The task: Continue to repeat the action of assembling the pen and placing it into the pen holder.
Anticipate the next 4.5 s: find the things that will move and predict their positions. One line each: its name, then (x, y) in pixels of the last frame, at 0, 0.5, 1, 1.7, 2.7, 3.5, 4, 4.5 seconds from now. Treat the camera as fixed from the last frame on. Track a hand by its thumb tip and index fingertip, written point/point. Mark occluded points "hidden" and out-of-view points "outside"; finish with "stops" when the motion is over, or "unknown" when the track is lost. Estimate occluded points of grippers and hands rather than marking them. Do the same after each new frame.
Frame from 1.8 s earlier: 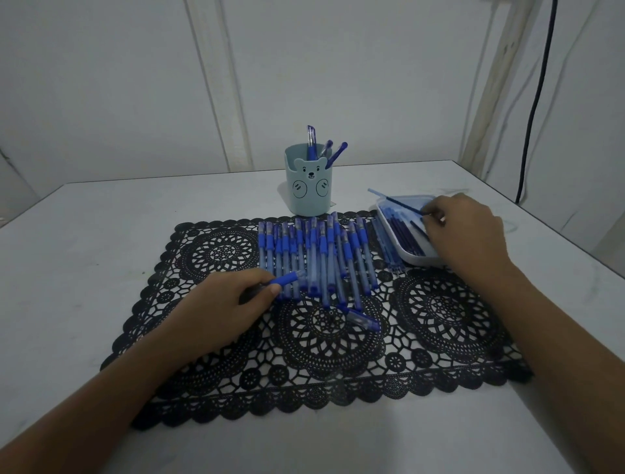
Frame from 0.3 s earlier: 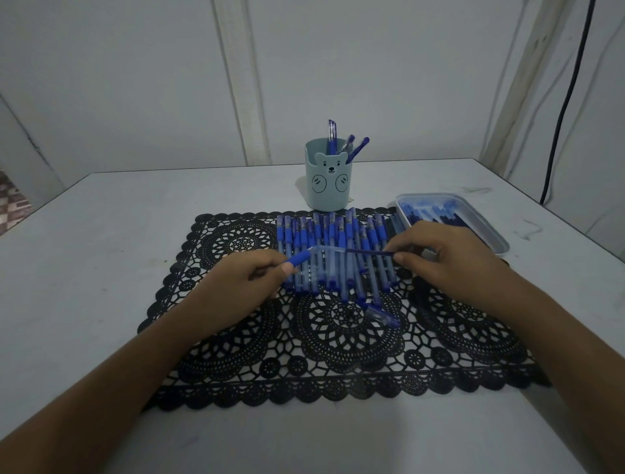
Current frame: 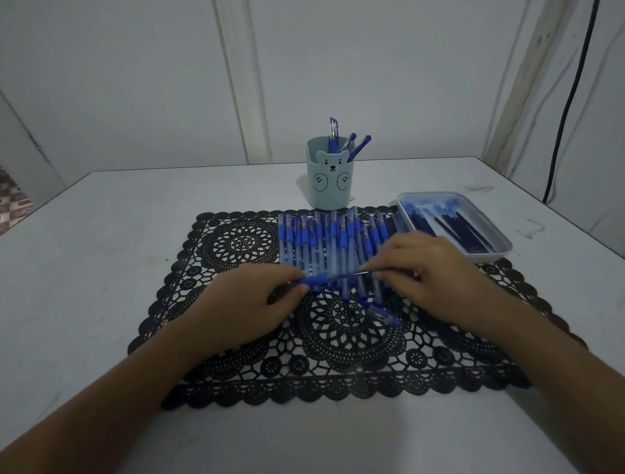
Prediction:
blue gel pen: (297, 282) (303, 284) (295, 275) (310, 287) (322, 285) (301, 282) (302, 282) (310, 284)
dark blue ink refill: (344, 277) (339, 279) (331, 266) hidden hidden hidden hidden hidden
clear and blue pen cap: (383, 315) (383, 315) (383, 315) (383, 315) hidden (376, 260) (375, 263) (364, 274)
left hand: (306, 286)/(311, 284) (314, 287)/(319, 286) (303, 275)/(305, 280) (319, 289)/(328, 286) (324, 289)/(329, 279) (313, 285)/(329, 270) (317, 284)/(328, 275) (322, 289)/(333, 280)
right hand: (371, 273)/(354, 262) (351, 274)/(345, 276) (342, 300)/(338, 302) (351, 262)/(356, 299) (349, 269)/(368, 304) (361, 267)/(365, 265) (360, 270)/(362, 269) (351, 280)/(347, 281)

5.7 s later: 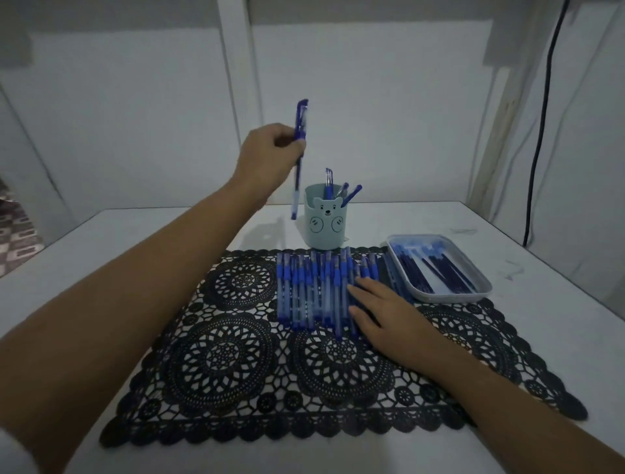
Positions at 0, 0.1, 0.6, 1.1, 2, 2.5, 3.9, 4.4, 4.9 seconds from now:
blue gel pen: (298, 161) (312, 135) (330, 186) (333, 189) stops
blue gel pen: (280, 286) (280, 286) (280, 286) (280, 286) (262, 284) (310, 314) (288, 310) (311, 327) (310, 327)
blue gel pen: (287, 287) (287, 287) (287, 287) (287, 287) (270, 289) stops
clear and blue pen cap: (302, 114) (306, 91) (333, 174) (337, 177) stops
clear and blue pen cap: (279, 259) (279, 259) (279, 259) (277, 258) (274, 257) (341, 303) (356, 344) (356, 353) (356, 353)
silver pen tip cone: hidden hidden hidden hidden hidden hidden (325, 294) (345, 319) (342, 316)
left hand: (302, 140)/(306, 137) (311, 121)/(314, 119) (321, 185)/(322, 184) (284, 261)/(284, 263) (267, 269)/(262, 261) (303, 307)/(319, 305) (286, 303)/(287, 310) (314, 321)/(311, 323) (306, 314)/(309, 338)
right hand: (347, 303)/(343, 274) (347, 302)/(342, 273) (347, 301)/(341, 272) (348, 303)/(340, 273) (350, 300)/(342, 276) (338, 306)/(336, 273) (339, 349)/(333, 330) (343, 300)/(352, 332) (346, 307)/(346, 319)

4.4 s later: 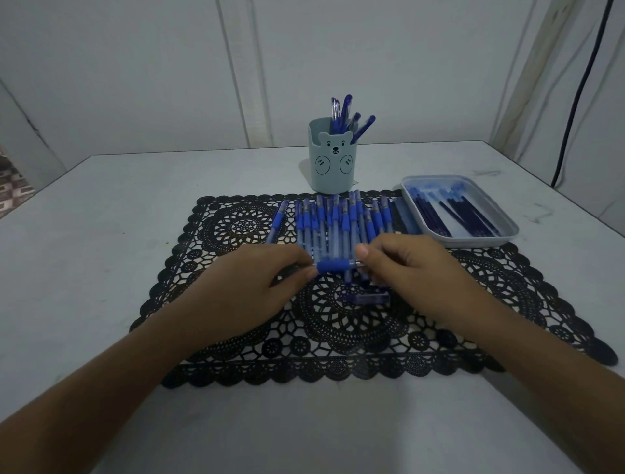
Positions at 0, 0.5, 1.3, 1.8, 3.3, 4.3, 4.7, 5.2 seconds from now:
blue gel pen: (320, 266) (318, 265) (314, 266) (294, 252) (277, 272) (286, 283) (285, 271) (274, 256)
empty translucent refill: hidden hidden hidden (345, 244) (332, 260) (335, 275) (345, 252) (413, 213)
silver pen tip cone: (356, 263) (355, 259) (359, 260) (379, 237) (368, 249) hidden hidden hidden
left hand: (322, 265)/(319, 269) (313, 258)/(316, 285) (309, 263)/(313, 275) (289, 250)/(292, 266) (312, 265)/(316, 272) (323, 279)/(321, 284) (312, 268)/(312, 273) (296, 248)/(307, 236)
right hand: (355, 243)/(365, 278) (360, 248)/(358, 263) (346, 266)/(340, 252) (369, 243)/(365, 235) (361, 258)/(354, 250) (353, 256)/(344, 251) (383, 237)/(380, 244) (430, 215)/(433, 216)

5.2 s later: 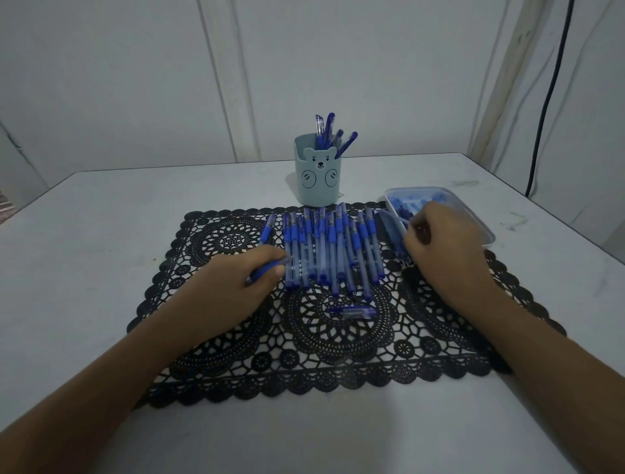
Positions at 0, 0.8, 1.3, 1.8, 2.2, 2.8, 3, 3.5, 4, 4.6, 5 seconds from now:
blue gel pen: (262, 271) (265, 273) (267, 271) (269, 268) (269, 270) (290, 296) (282, 286) (285, 287) (285, 287) (288, 293) (292, 294)
dark blue ink refill: hidden (433, 218) (397, 193) (337, 253) (333, 258) (323, 287) (325, 275) (319, 280) (319, 280) hidden hidden
left hand: (284, 262)/(294, 250) (283, 263)/(289, 262) (286, 267)/(294, 259) (284, 265)/(301, 248) (285, 268)/(302, 253) (311, 298)/(335, 281) (301, 285)/(327, 275) (302, 288)/(316, 282) (303, 289)/(314, 285) (310, 292)/(319, 291) (318, 296)/(325, 291)
right hand: (412, 226)/(415, 227) (439, 224)/(442, 224) (419, 198)/(415, 195) (365, 253)/(350, 250) (362, 257)/(348, 255) (332, 283)/(313, 250) (352, 258)/(352, 265) (347, 257)/(326, 257) (341, 283)/(334, 283) (328, 288)/(317, 279) (324, 280)/(332, 297)

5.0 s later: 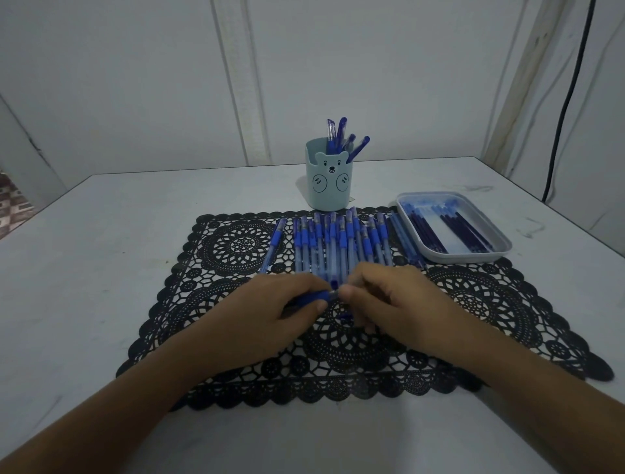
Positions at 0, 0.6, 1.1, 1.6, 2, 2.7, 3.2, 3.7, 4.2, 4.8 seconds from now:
blue gel pen: (303, 300) (306, 305) (307, 298) (291, 282) (295, 280) (313, 294) (282, 214) (311, 99) (342, 137) (342, 137)
blue gel pen: (272, 248) (272, 248) (272, 248) (272, 248) (272, 248) (272, 248) (272, 248) (272, 248) (272, 248) (266, 228)
clear and blue pen cap: hidden hidden hidden (366, 305) (361, 267) (351, 287) (315, 182) (299, 59) (345, 126) (345, 126)
silver pen tip cone: (336, 293) (342, 298) (347, 291) (327, 271) (332, 272) hidden hidden hidden hidden hidden
left hand: (329, 302)/(336, 297) (333, 307)/(341, 301) (330, 302)/(338, 294) (302, 281)/(312, 280) (304, 283)/(310, 281) (318, 296)/(322, 304) (295, 207)/(299, 208) (314, 95)/(310, 94) (298, 145)/(301, 146) (272, 224)/(263, 229)
right hand: (336, 287)/(344, 304) (333, 287)/(350, 308) (337, 290)/(344, 299) (353, 312)/(361, 301) (358, 272)/(352, 266) (342, 294)/(332, 282) (351, 267)/(347, 234) (348, 275)/(339, 240) (345, 272)/(339, 240) (351, 267)/(340, 235)

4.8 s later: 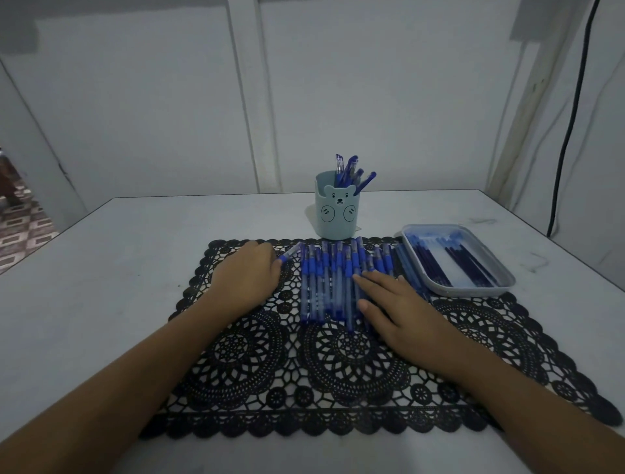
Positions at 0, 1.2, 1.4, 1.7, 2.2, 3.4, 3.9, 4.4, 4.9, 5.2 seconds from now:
blue gel pen: (277, 262) (324, 341) (317, 336) (301, 315) (319, 332) (319, 330) (306, 316) (309, 332) (304, 336) (290, 330)
clear and blue pen cap: (292, 250) (359, 336) (366, 332) (367, 323) (368, 346) stops
empty translucent refill: hidden hidden hidden hidden hidden hidden (355, 298) (346, 320) (334, 321) (335, 315)
silver pen tip cone: hidden hidden (356, 329) (339, 305) (356, 325) (362, 320) (387, 291) (360, 319) (349, 320) (365, 307)
left hand: (281, 252)/(272, 257) (328, 336)/(337, 330) (328, 331)/(333, 325) (309, 311)/(313, 312) (328, 328)/(331, 323) (325, 321)/(337, 318) (305, 306)/(311, 315) (318, 327)/(348, 307) (333, 328)/(346, 316) (322, 314)/(329, 310)
right hand: (356, 298)/(346, 265) (342, 343)/(341, 341) (339, 336)/(342, 328) (359, 323)/(345, 314) (350, 310)/(361, 336) (344, 334)/(343, 308) (375, 294)/(369, 288) (357, 317)/(341, 316) (340, 327)/(338, 318) (357, 313)/(354, 306)

